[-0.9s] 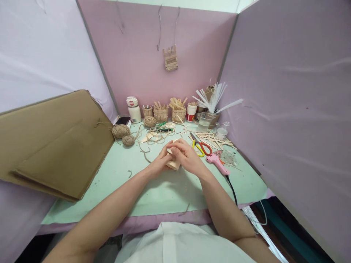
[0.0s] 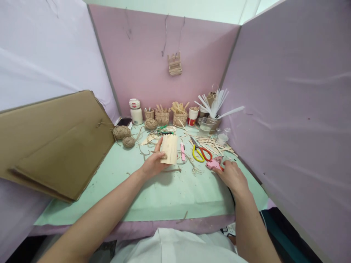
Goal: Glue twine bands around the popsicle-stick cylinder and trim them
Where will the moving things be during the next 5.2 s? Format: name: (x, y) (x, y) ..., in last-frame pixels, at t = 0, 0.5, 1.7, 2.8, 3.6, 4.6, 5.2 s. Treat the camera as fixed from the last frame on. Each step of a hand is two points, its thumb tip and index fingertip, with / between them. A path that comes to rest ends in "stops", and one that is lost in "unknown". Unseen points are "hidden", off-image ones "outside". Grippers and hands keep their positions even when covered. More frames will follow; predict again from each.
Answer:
pink hot glue gun: (215, 165) (217, 153) (187, 164) (189, 164) (193, 162) (202, 162) (206, 161)
right hand: (213, 166)/(221, 168) (218, 159)/(215, 160) (194, 169)/(190, 176) (196, 169)/(192, 178) (198, 168)/(195, 177) (199, 166)/(191, 172) (200, 166)/(193, 172)

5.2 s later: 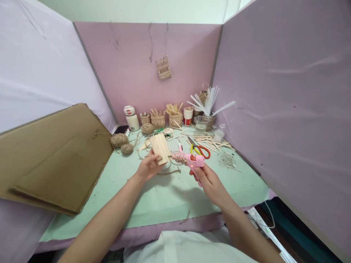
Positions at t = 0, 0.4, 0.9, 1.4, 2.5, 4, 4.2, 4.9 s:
pink hot glue gun: (192, 161) (192, 160) (194, 160) (194, 160) (194, 159) (215, 164) (220, 169) (220, 169)
jute twine band: hidden hidden hidden hidden hidden hidden (166, 160) (174, 160)
left hand: (160, 154)/(162, 144) (159, 154)/(162, 144) (159, 155)/(162, 144) (159, 154)/(163, 143) (157, 156)/(163, 143) (159, 155)/(164, 145) (165, 160)/(167, 149) (169, 161)/(166, 149)
right hand: (195, 166)/(191, 172) (196, 166)/(191, 171) (196, 165)/(193, 172) (197, 165)/(194, 173) (198, 164)/(195, 172) (211, 167)/(214, 162) (183, 165)/(183, 160) (180, 154)/(180, 154)

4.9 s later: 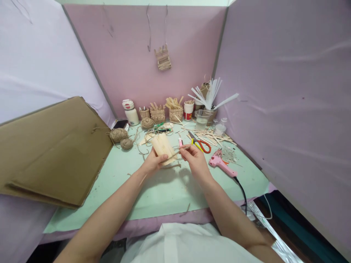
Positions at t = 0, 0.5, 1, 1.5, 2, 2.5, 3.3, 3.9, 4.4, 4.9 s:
jute twine band: (174, 154) (173, 155) (171, 157) (169, 154) (168, 156) (167, 157) (167, 158) (167, 158) (168, 157) (172, 155)
left hand: (169, 155)/(166, 144) (167, 156)/(169, 147) (163, 158)/(171, 149) (165, 151)/(167, 145) (166, 152)/(170, 146) (165, 153)/(170, 147) (164, 155)/(170, 147) (164, 155)/(170, 148) (164, 155)/(169, 148) (165, 156)/(169, 143)
right hand: (180, 149)/(180, 149) (179, 149)/(178, 150) (177, 152)/(179, 154) (179, 155)/(177, 149) (176, 157)/(169, 154) (176, 158)/(170, 153) (176, 159)/(169, 155) (176, 160)/(170, 155) (176, 160)/(171, 156) (180, 153)/(182, 147)

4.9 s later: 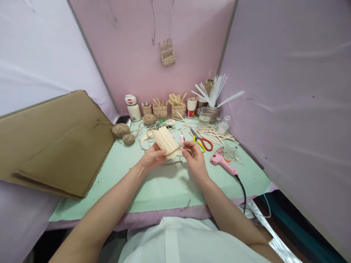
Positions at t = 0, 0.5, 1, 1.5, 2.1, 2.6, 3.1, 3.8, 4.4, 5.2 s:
pink hot glue gun: (222, 161) (222, 161) (222, 161) (222, 161) (222, 161) (219, 159) (212, 147) (197, 151) (193, 152) (190, 159)
left hand: (167, 151)/(172, 139) (171, 156)/(174, 144) (171, 151)/(172, 140) (173, 155)/(173, 144) (169, 149)/(172, 143) (168, 147)/(171, 141) (168, 144)/(168, 140) (176, 152)/(163, 135) (179, 155)/(163, 135) (164, 144)/(153, 131)
right hand: (183, 149)/(184, 143) (182, 150)/(184, 150) (179, 152)/(182, 150) (183, 150)/(183, 151) (229, 155)/(231, 154) (220, 165)/(226, 165) (202, 149)/(199, 150) (187, 153)/(184, 152) (184, 156)/(181, 149) (185, 165)/(185, 171)

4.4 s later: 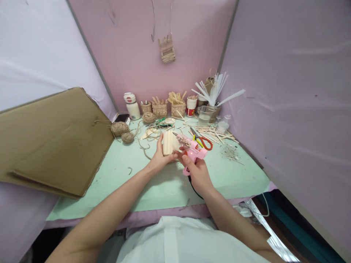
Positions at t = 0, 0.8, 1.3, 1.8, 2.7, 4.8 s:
popsicle-stick cylinder: (170, 143) (162, 139) stops
pink hot glue gun: (192, 151) (188, 159) (187, 158) (188, 158) hidden (215, 153)
left hand: (178, 154)/(162, 133) (163, 143)/(152, 130) (163, 143)/(152, 130) (163, 143)/(152, 130) (163, 143)/(151, 130) (157, 138)/(153, 128)
right hand: (183, 155)/(180, 148) (184, 164)/(184, 171) (184, 164)/(182, 168) (184, 163)/(181, 165) unknown

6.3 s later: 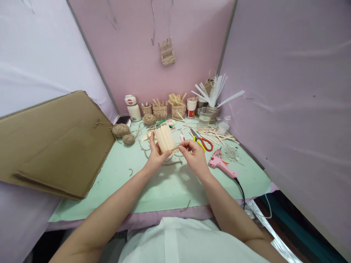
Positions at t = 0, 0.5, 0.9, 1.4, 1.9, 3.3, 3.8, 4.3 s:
popsicle-stick cylinder: (165, 139) (166, 139) (167, 141) (165, 141) (160, 129) (160, 133) (160, 134) (163, 131)
left hand: (172, 150)/(153, 132) (171, 150)/(154, 132) (172, 152)/(161, 132) (166, 151)/(168, 136) (156, 138)/(155, 130) (162, 144)/(161, 136) (162, 147)/(162, 137) (161, 141)/(162, 135)
right hand: (180, 147)/(180, 147) (177, 146)/(179, 147) (177, 149)/(180, 146) (174, 147)/(174, 143) (161, 140)/(167, 130) (164, 146)/(169, 132) (163, 149)/(169, 133) (166, 144)/(171, 133)

